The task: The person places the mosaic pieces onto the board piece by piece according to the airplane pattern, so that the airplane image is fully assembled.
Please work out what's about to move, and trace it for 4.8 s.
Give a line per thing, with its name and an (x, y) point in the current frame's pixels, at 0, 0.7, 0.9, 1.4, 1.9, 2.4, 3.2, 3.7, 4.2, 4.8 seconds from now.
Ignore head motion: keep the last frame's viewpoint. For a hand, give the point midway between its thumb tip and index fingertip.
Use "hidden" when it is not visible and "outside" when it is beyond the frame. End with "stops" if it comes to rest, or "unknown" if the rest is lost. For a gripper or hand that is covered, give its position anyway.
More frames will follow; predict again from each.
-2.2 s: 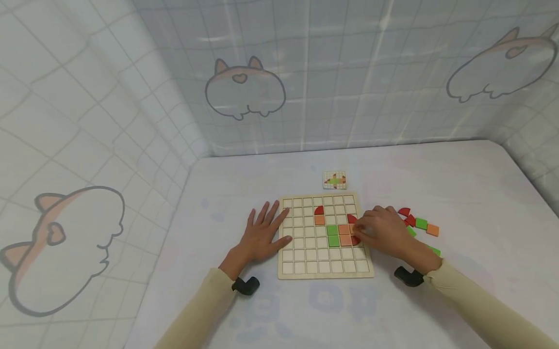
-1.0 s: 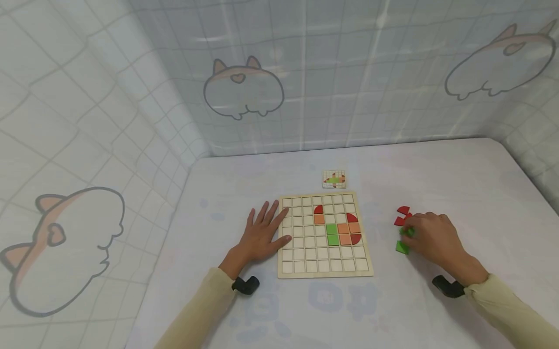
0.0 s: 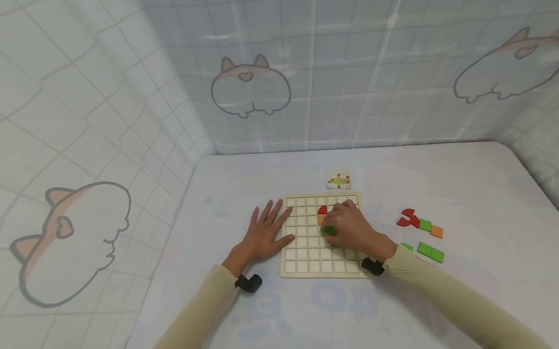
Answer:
green square tile: (407, 247) (407, 247) (407, 247) (407, 247) (407, 247) (405, 249) (330, 243) (325, 241) stops
right hand: (319, 234) (316, 236) (319, 237) (358, 250) (391, 256) (403, 255) (327, 247) (321, 247) (332, 243) (387, 240)

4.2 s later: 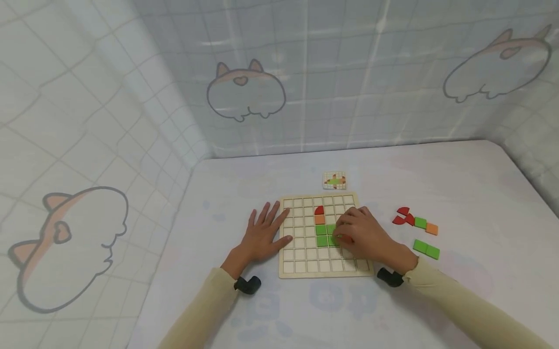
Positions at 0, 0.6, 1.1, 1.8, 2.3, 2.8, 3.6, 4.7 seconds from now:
orange square tile: (431, 229) (432, 229) (433, 229) (409, 221) (339, 248) (325, 254) stops
right hand: (329, 243) (383, 239) (422, 232) (400, 224) (330, 251) (314, 262) (325, 262) (391, 227)

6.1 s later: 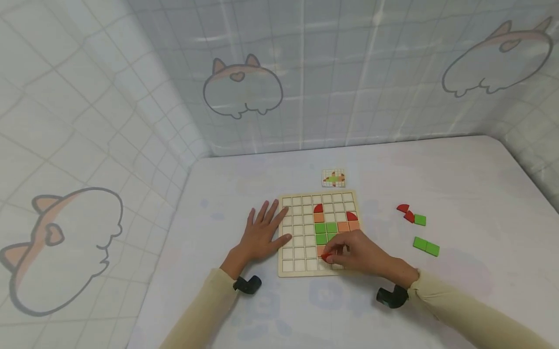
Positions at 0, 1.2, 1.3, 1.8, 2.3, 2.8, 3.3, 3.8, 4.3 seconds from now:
right hand: (319, 261) (313, 268) (313, 267) (314, 264) (317, 264) (334, 262) (363, 256) (399, 252) (412, 251)

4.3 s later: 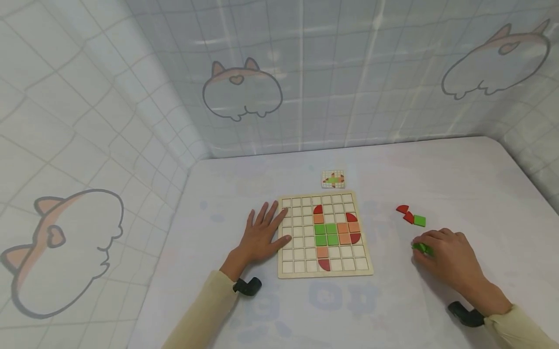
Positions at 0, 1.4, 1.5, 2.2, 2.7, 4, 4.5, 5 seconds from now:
green square tile: (420, 247) (309, 230) stops
red quarter-circle tile: (402, 208) (402, 208) (402, 208) (402, 208) (402, 208) (398, 208) (388, 206) (381, 204)
right hand: (411, 252) (298, 237) (298, 237) (304, 237) (320, 235) (395, 213) (381, 212) (375, 211)

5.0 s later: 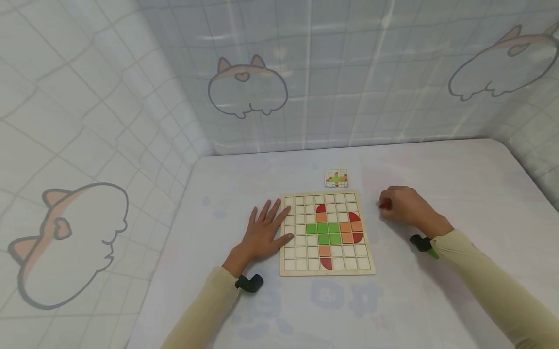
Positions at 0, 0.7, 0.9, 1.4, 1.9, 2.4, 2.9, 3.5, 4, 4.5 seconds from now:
red quarter-circle tile: (384, 205) (321, 216) (304, 223) (300, 227) stops
right hand: (378, 211) (317, 222) (302, 227) (294, 232) (292, 236) (299, 232) (304, 232) (306, 233) (346, 241) (397, 246)

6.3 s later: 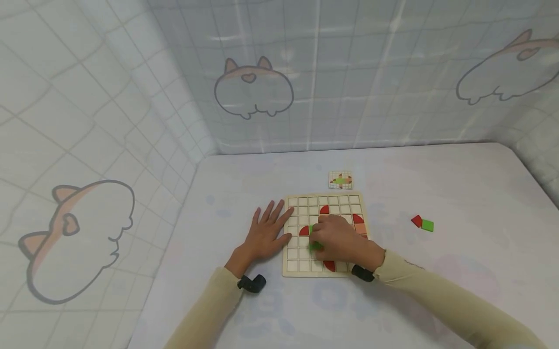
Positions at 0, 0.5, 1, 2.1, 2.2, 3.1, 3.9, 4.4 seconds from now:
green square tile: (427, 225) (427, 225) (427, 225) (428, 225) (428, 225) (358, 224) (305, 242) (304, 242)
right hand: (308, 251) (312, 246) (363, 225) (418, 229) (418, 230) (349, 230) (295, 247) (293, 248)

